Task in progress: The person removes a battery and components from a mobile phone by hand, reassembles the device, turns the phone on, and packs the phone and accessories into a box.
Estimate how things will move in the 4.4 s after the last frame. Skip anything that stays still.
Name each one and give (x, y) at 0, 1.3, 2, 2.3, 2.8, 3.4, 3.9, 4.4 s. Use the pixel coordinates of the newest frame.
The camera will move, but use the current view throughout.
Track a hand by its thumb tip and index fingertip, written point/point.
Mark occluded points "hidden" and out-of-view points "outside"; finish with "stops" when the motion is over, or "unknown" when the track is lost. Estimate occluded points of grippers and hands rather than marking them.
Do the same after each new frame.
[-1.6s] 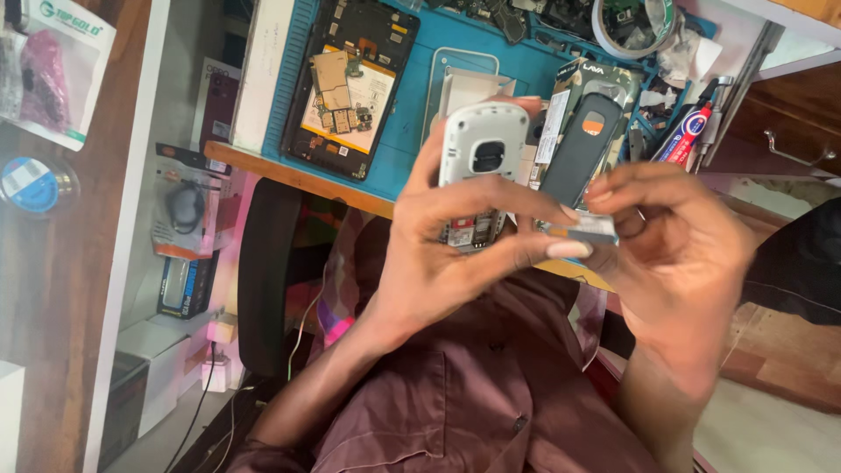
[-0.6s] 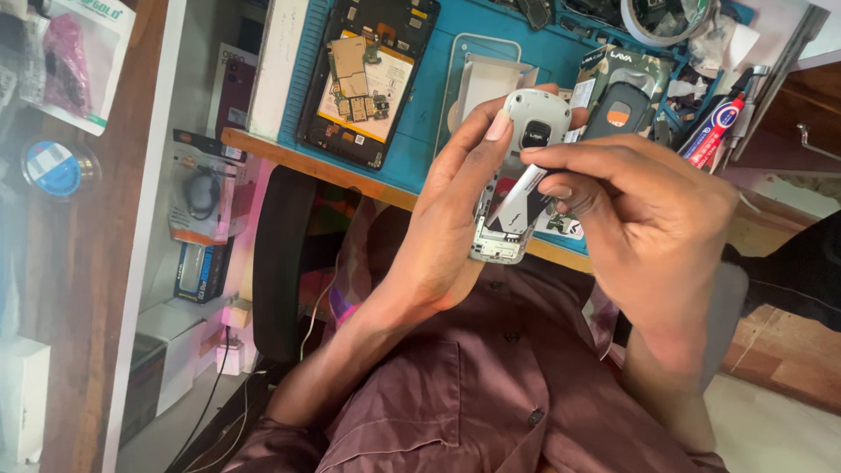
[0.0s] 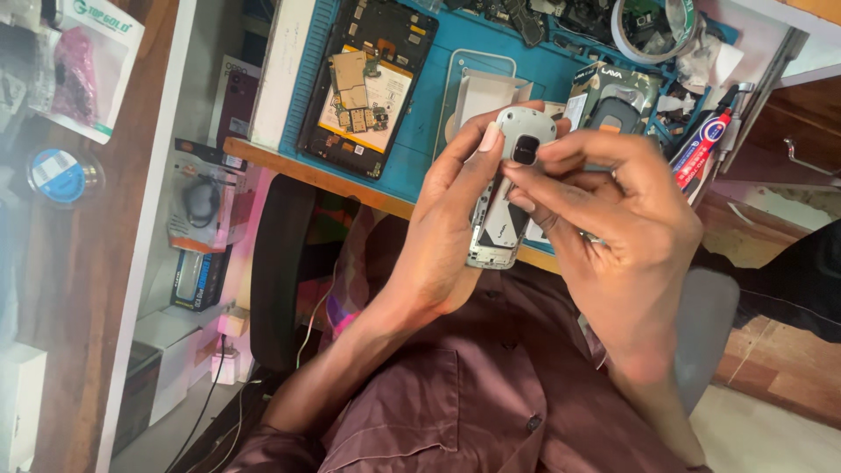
Lava keypad phone: (507, 187) (526, 194) (532, 199) (521, 193) (514, 195) (507, 185) (486, 165) (538, 182)
phone battery: (507, 210) (617, 182) (574, 205) (527, 222) (511, 225) (501, 219) hidden hidden
left hand: (487, 133)/(532, 107) (507, 129)/(564, 112) (500, 131)/(568, 112) (490, 129)/(551, 108) (489, 134)/(549, 110) (478, 122)/(532, 92) (453, 138)/(471, 85) (554, 176)/(542, 90)
right hand: (527, 195)/(521, 164) (617, 180)/(669, 139) (578, 190)/(625, 146) (538, 212)/(566, 168) (496, 231)/(523, 170) (507, 203)/(504, 174) (487, 259)/(505, 178) (573, 235)/(553, 184)

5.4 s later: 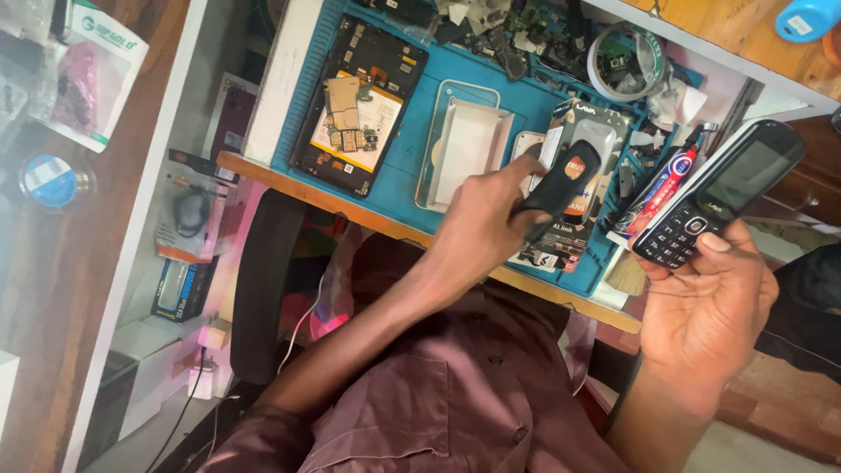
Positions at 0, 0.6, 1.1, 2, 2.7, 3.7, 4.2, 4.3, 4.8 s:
Lava keypad phone: (717, 194) (682, 184) (611, 193) (576, 194) (563, 196) stops
black phone back cover: (556, 188) (493, 126) (474, 153) (511, 166) (481, 148) (485, 147) stops
left hand: (544, 214)/(541, 173) (479, 157)/(481, 122) (490, 177)/(467, 86) (508, 173)/(525, 109) (524, 194)/(526, 115) (528, 188)/(539, 139) stops
right hand: (716, 242)/(703, 218) (680, 239)/(659, 210) (622, 238)/(595, 218) (590, 240)/(576, 206) (574, 240)/(553, 206) (575, 240)/(558, 200) stops

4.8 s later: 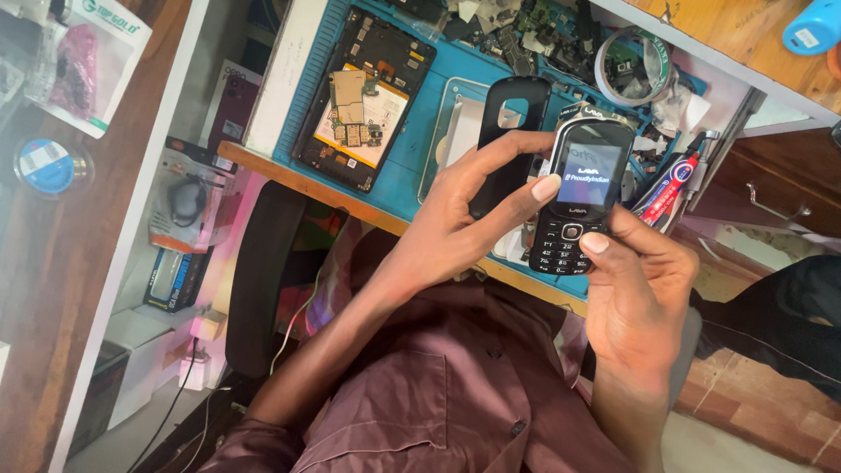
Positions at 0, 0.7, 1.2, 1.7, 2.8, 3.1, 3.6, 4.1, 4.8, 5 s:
Lava keypad phone: (581, 197) (541, 176) (543, 182) (497, 188) (527, 230) (555, 240) (565, 243) (566, 218) (570, 223) (541, 190)
black phone back cover: (509, 148) (505, 163) (502, 171) (500, 180) (527, 221) (556, 229) (565, 236) (566, 214) (570, 221) (541, 190)
left hand: (552, 190)/(560, 145) (535, 181)/(543, 122) (543, 187)/(554, 148) (477, 195)/(476, 154) (484, 240)/(547, 207) (500, 231)/(557, 199) (509, 236)/(559, 206) (514, 230)/(563, 185) (533, 222)/(574, 186) (559, 222)/(592, 188)
right hand: (592, 243)/(574, 202) (557, 219)/(583, 174) (554, 222)/(580, 180) (579, 235)/(600, 206) (552, 265)/(590, 218) (569, 251)/(592, 212) (572, 253)/(595, 225) (594, 267)/(628, 198) (614, 261)/(628, 204) (610, 278)/(591, 209)

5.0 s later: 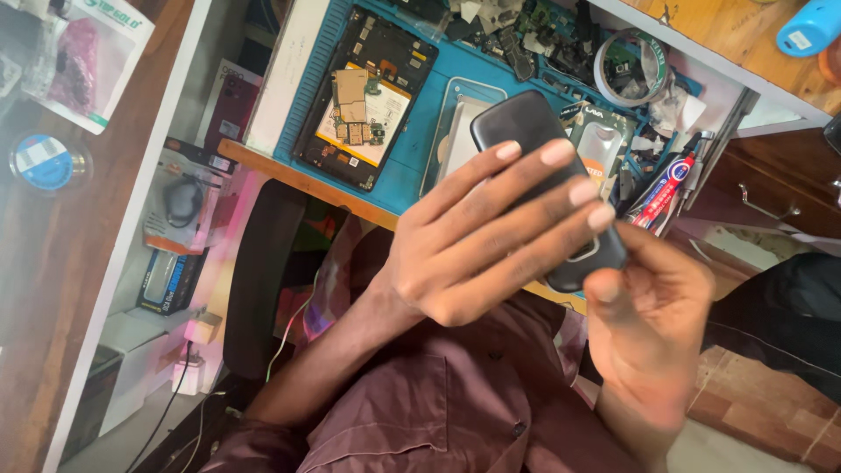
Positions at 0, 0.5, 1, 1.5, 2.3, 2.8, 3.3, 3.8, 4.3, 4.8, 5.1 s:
Lava keypad phone: (548, 191) (552, 208) (547, 226) (561, 227) (566, 242) (581, 240) (577, 234) (573, 258) (576, 240) (534, 211) (549, 221)
black phone back cover: (548, 191) (554, 202) (549, 222) (564, 222) (574, 228) (581, 232) (579, 235) (577, 238) (576, 240) (539, 204) (553, 217)
left hand: (566, 222)/(602, 188) (531, 203)/(523, 162) (533, 218)/(524, 195) (543, 224)/(563, 198) (541, 234)/(534, 236) (530, 233)/(546, 237) (549, 227)/(558, 199) (533, 258)/(565, 242) (560, 280)/(569, 193) (549, 218)/(542, 170) (526, 196)/(531, 192)
right hand: (618, 279)/(596, 209) (579, 245)/(612, 201) (562, 244)/(589, 213) (584, 225)/(596, 201) (571, 238)/(597, 217) (598, 220)/(607, 217) (593, 232)/(619, 219) (603, 256)/(622, 237) (625, 238)/(604, 217) (601, 237)/(599, 184) (548, 244)/(573, 195)

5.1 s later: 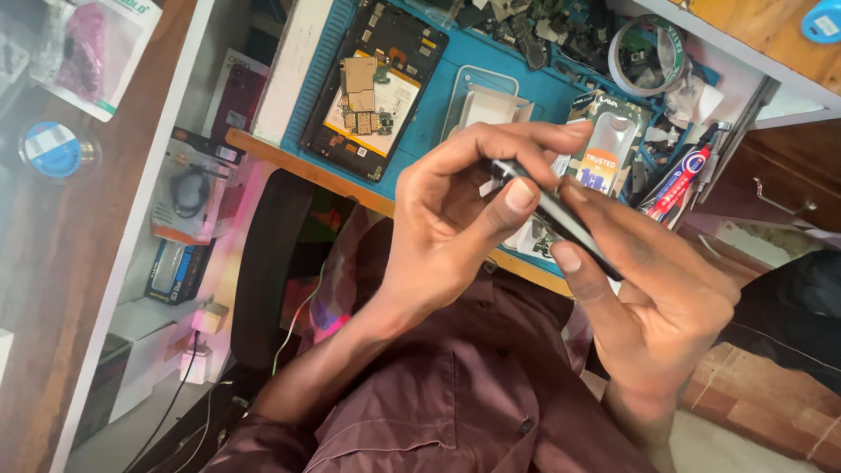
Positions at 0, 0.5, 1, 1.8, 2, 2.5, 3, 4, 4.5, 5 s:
Lava keypad phone: (557, 217) (557, 213) (608, 203) (651, 179) (625, 195) (638, 211) (664, 209) (758, 251) (726, 225) (655, 201)
black phone back cover: (561, 213) (561, 208) (611, 195) hidden hidden hidden hidden hidden hidden hidden
camouflage phone box: (594, 168) (594, 168) (594, 168) (594, 168) (594, 168) (594, 168) (594, 168) (603, 205) (578, 164) (598, 135)
left hand: (534, 191)/(539, 187) (509, 172)/(513, 185) (525, 194)/(567, 164) (541, 234)/(551, 134) (543, 281)/(574, 120) (558, 296)/(612, 142) (573, 297)/(623, 145) (612, 212)/(582, 88) (575, 133)/(530, 59) (628, 196)/(540, 98)
right hand: (555, 240)/(581, 190) (564, 250)/(601, 191) (657, 239)/(645, 200) (667, 224)/(733, 135) (630, 250)/(690, 107) (636, 264)/(706, 124) (656, 264)/(738, 124) (755, 299)/outside (645, 280)/(680, 212) (619, 180)/(584, 160)

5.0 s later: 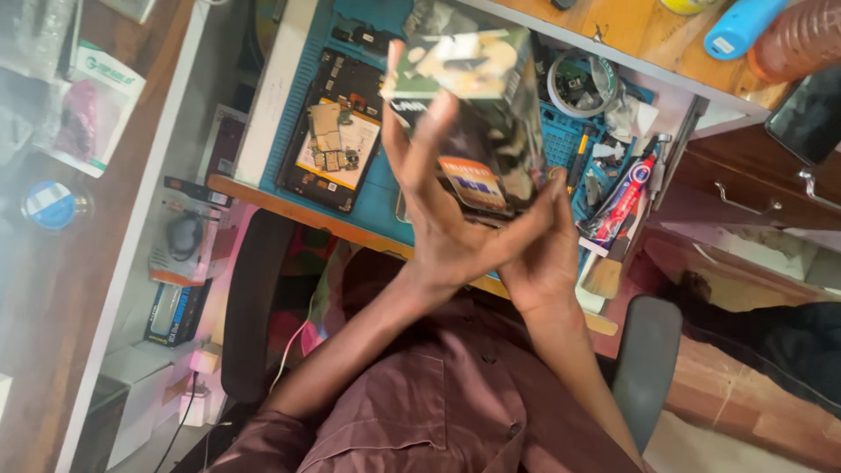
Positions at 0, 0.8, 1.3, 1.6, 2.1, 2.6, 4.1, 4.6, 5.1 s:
Lava keypad phone: (584, 188) (526, 176) (615, 185) (590, 177) (607, 198) (619, 182) (695, 185) (639, 187) (652, 194)
camouflage phone box: (470, 121) (356, 120) (391, 137) (406, 138) (409, 137) (406, 147) (422, 154) (418, 147) (419, 201)
black charger with cable: hidden hidden hidden hidden (511, 205) (587, 242) (650, 208) (596, 230) (602, 229)
left hand: (550, 182)/(432, 100) (364, 108)/(260, 71) (394, 116)/(306, 84) (403, 112)/(329, 85) (403, 95)/(327, 79) (446, 129)/(367, 52) (402, 135)/(399, 78) (388, 105)/(401, 66) (450, 231)/(442, 118)
right hand: (566, 178)/(533, 163) (546, 190)/(560, 136) (559, 210)/(567, 190) (484, 215)/(514, 182) (538, 213)/(546, 200) (643, 213)/(622, 201) (715, 199)/(716, 176) (652, 208)/(648, 189) (653, 217)/(648, 200)

